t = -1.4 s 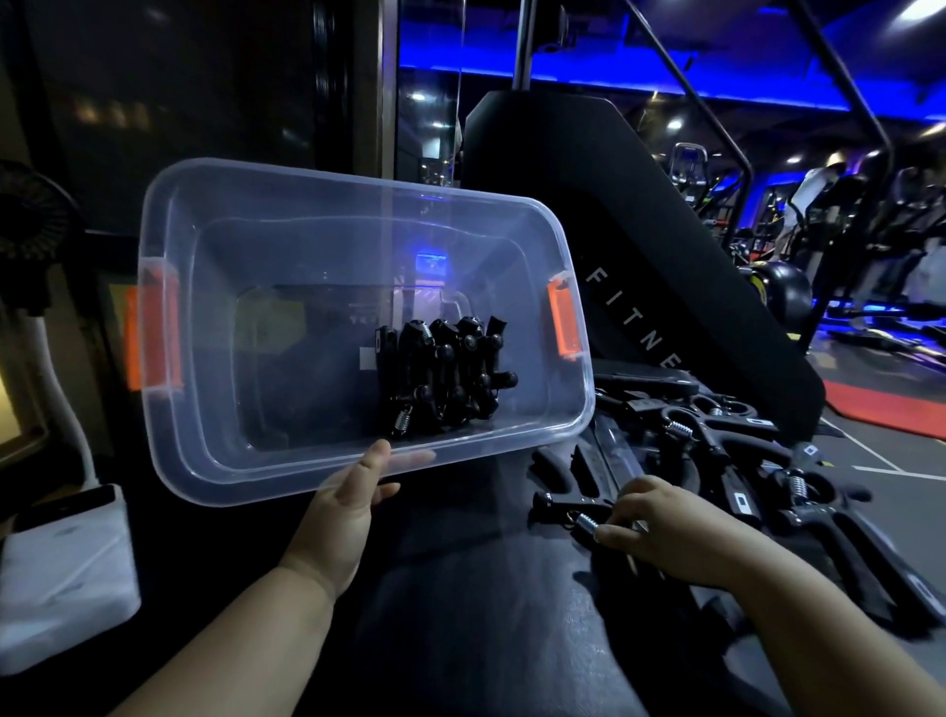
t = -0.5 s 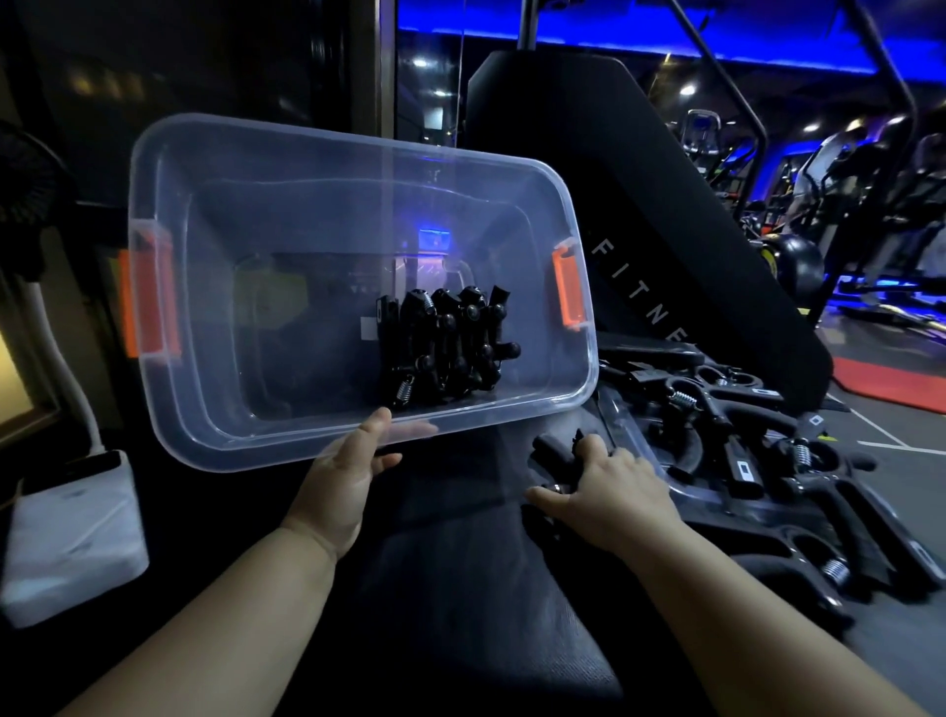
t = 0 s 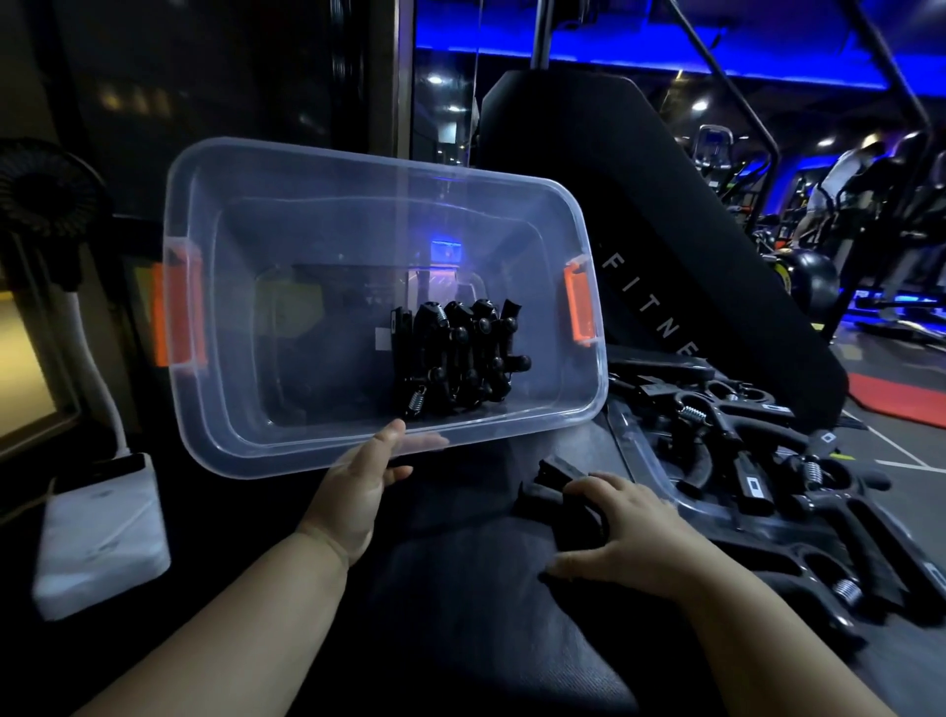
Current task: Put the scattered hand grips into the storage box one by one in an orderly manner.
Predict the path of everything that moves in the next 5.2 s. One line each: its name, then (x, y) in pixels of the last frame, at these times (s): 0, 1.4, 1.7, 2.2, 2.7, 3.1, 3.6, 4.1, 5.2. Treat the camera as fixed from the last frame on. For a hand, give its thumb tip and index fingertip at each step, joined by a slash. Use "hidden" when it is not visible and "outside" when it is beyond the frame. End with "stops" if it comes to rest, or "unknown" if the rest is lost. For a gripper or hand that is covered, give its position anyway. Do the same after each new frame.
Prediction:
clear plastic storage box with orange latches: (384, 306) (382, 308) (382, 304) (384, 306) (388, 309) (396, 313) (402, 318) stops
black spring hand grip: (576, 506) (549, 459) (540, 450) (561, 456) (552, 396) (514, 360) (417, 338) (401, 359) (394, 359)
left hand: (398, 422)/(448, 441) (400, 421)/(446, 439) (398, 421)/(446, 438) (409, 432)/(452, 453) (405, 434)/(408, 476) (388, 444)/(359, 469) (355, 459)/(246, 459) (320, 466)/(201, 432) (266, 460)/(210, 433)
right hand: (545, 562)/(554, 486) (543, 499)/(527, 384) (547, 474)/(517, 344) (570, 468)/(599, 348) (552, 415)/(555, 372) (508, 372)/(531, 304) (412, 337)/(428, 267) (398, 355)/(410, 295) (407, 360)/(432, 315)

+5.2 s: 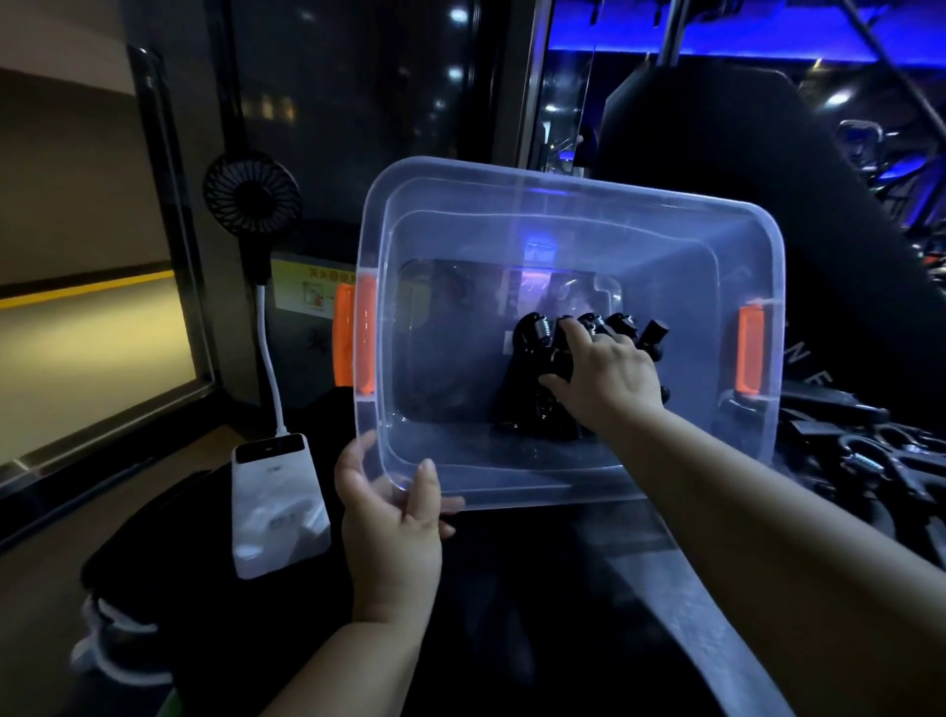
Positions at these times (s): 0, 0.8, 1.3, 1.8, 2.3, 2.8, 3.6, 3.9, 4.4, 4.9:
clear plastic storage box with orange latches: (563, 336) (562, 336) (563, 338) (542, 334) (537, 336) (542, 337) (549, 335) (546, 334) (546, 337) (552, 340)
black spring hand grip: hidden hidden hidden (932, 624) (932, 631) (897, 625) (807, 616) (813, 617) (765, 588) (754, 598)
right hand: (543, 371)/(571, 327) (541, 410)/(563, 314) (641, 410)/(668, 353) (884, 552)/(899, 527) (844, 609)/(877, 585) (813, 615)/(825, 587) (806, 591)/(820, 556) (830, 629)/(877, 649) (769, 632)/(845, 560) (736, 694)/(739, 589)

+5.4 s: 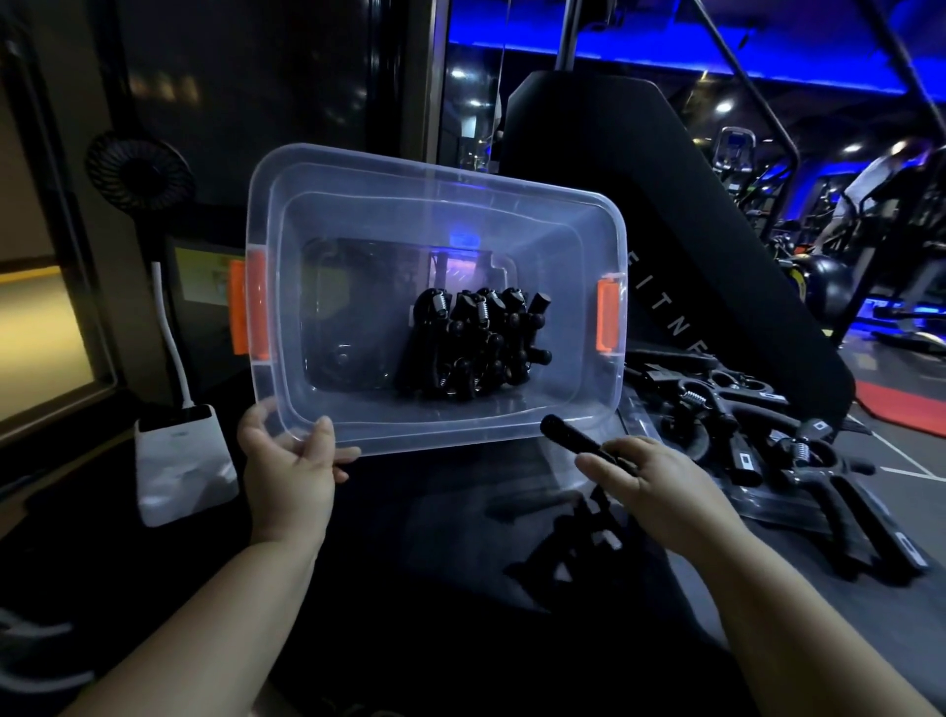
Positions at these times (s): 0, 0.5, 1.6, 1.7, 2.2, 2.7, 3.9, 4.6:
black spring hand grip: (599, 470) (607, 458) (491, 343) (464, 332) (402, 348) stops
right hand: (578, 454)/(593, 465) (595, 438)/(620, 442) (490, 378)/(505, 351) (461, 371)/(478, 345) (405, 372)/(418, 353) (415, 365)/(435, 353) (554, 385)/(582, 408) (699, 441)/(728, 439)

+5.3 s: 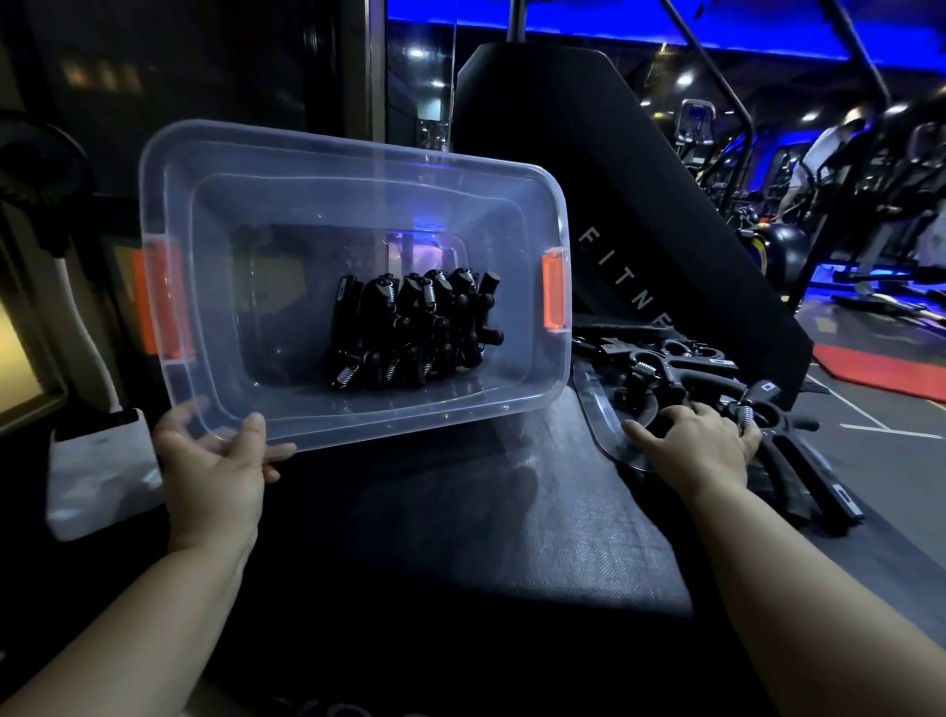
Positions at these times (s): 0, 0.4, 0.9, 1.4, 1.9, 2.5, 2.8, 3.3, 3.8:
black spring hand grip: (664, 390) (662, 392) (660, 391) (659, 405) (658, 425) (598, 438) (565, 454) (558, 448) (550, 465)
right hand: (628, 422)/(665, 424) (629, 424)/(666, 426) (628, 423)/(668, 425) (615, 419)/(649, 425) (618, 424)/(667, 436) (582, 464)/(627, 460) (572, 462)/(598, 442) (535, 458)/(554, 422) (505, 462)/(555, 445)

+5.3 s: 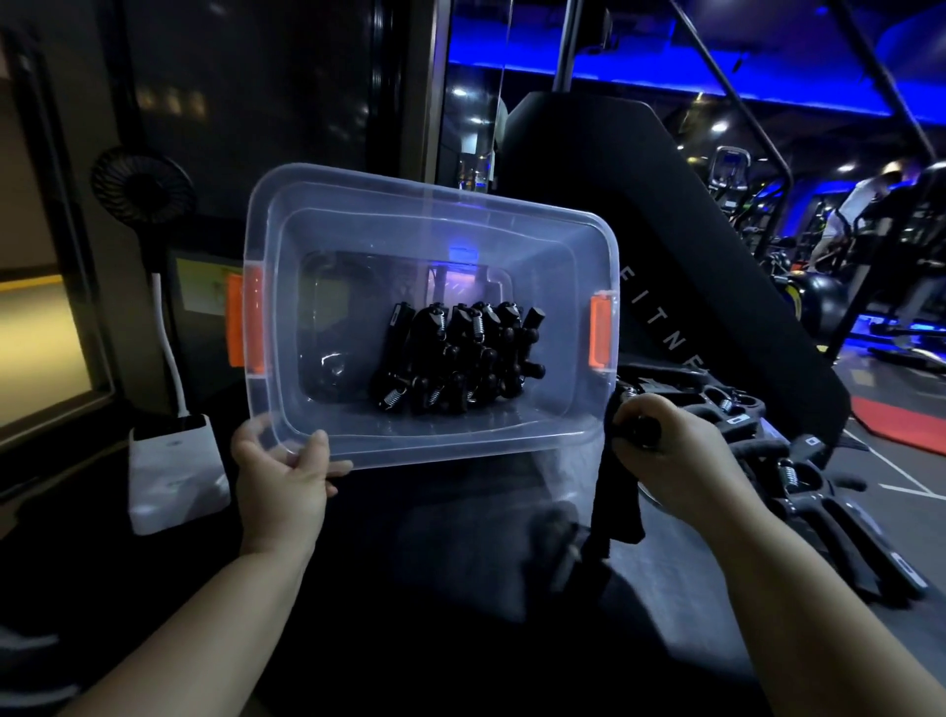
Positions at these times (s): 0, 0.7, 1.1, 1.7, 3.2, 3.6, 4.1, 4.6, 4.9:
clear plastic storage box with orange latches: (430, 318) (437, 316) (429, 310) (420, 308) (439, 321) (497, 326) (527, 330) (521, 330) (516, 330)
black spring hand grip: (622, 455) (428, 352) (387, 349) (384, 350) (464, 355) stops
left hand: (316, 432)/(278, 410) (319, 430)/(280, 410) (319, 431)/(282, 409) (317, 427)/(281, 410) (313, 426)/(280, 410) (367, 420)/(339, 407) (410, 413)/(376, 405) (548, 439)/(522, 450) (544, 434)/(511, 447)
right hand: (614, 445)/(613, 428) (423, 357)/(425, 326) (372, 366)/(384, 330) (372, 371)/(398, 326) (590, 374)/(596, 400) (644, 387)/(651, 417) (676, 390)/(678, 417) stops

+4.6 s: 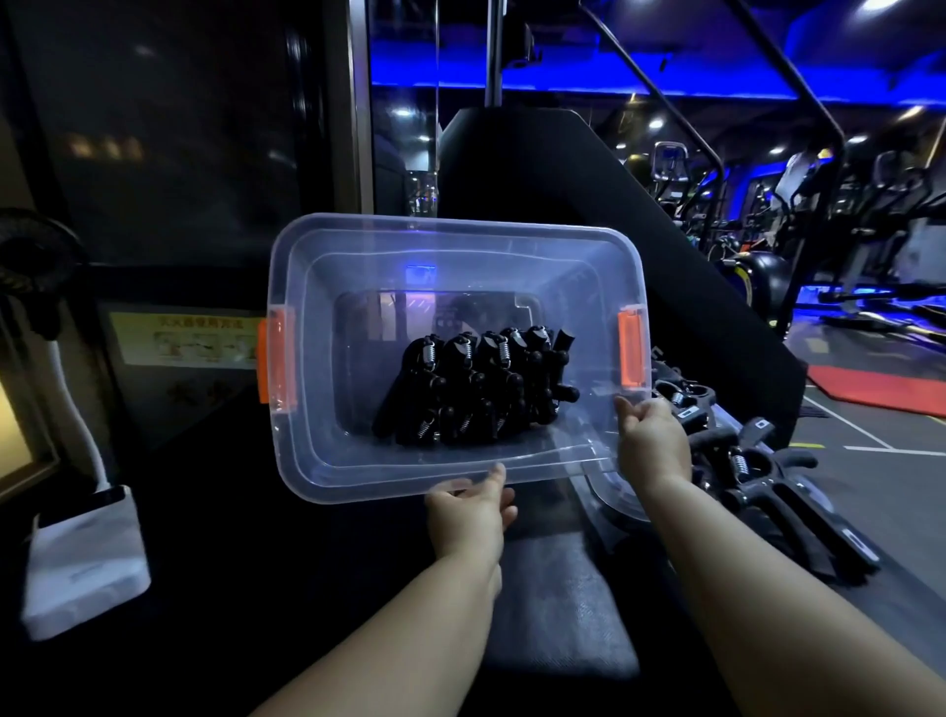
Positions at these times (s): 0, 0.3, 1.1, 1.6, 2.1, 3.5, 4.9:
black spring hand grip: (773, 491) (773, 491) (773, 491) (783, 507) (749, 490) (619, 475) (587, 484)
right hand: (623, 396)/(629, 421) (620, 397)/(627, 423) (718, 436)/(747, 443) (702, 494)/(761, 471) (719, 451)/(713, 451) (580, 503)/(610, 488) (561, 441)/(585, 401)

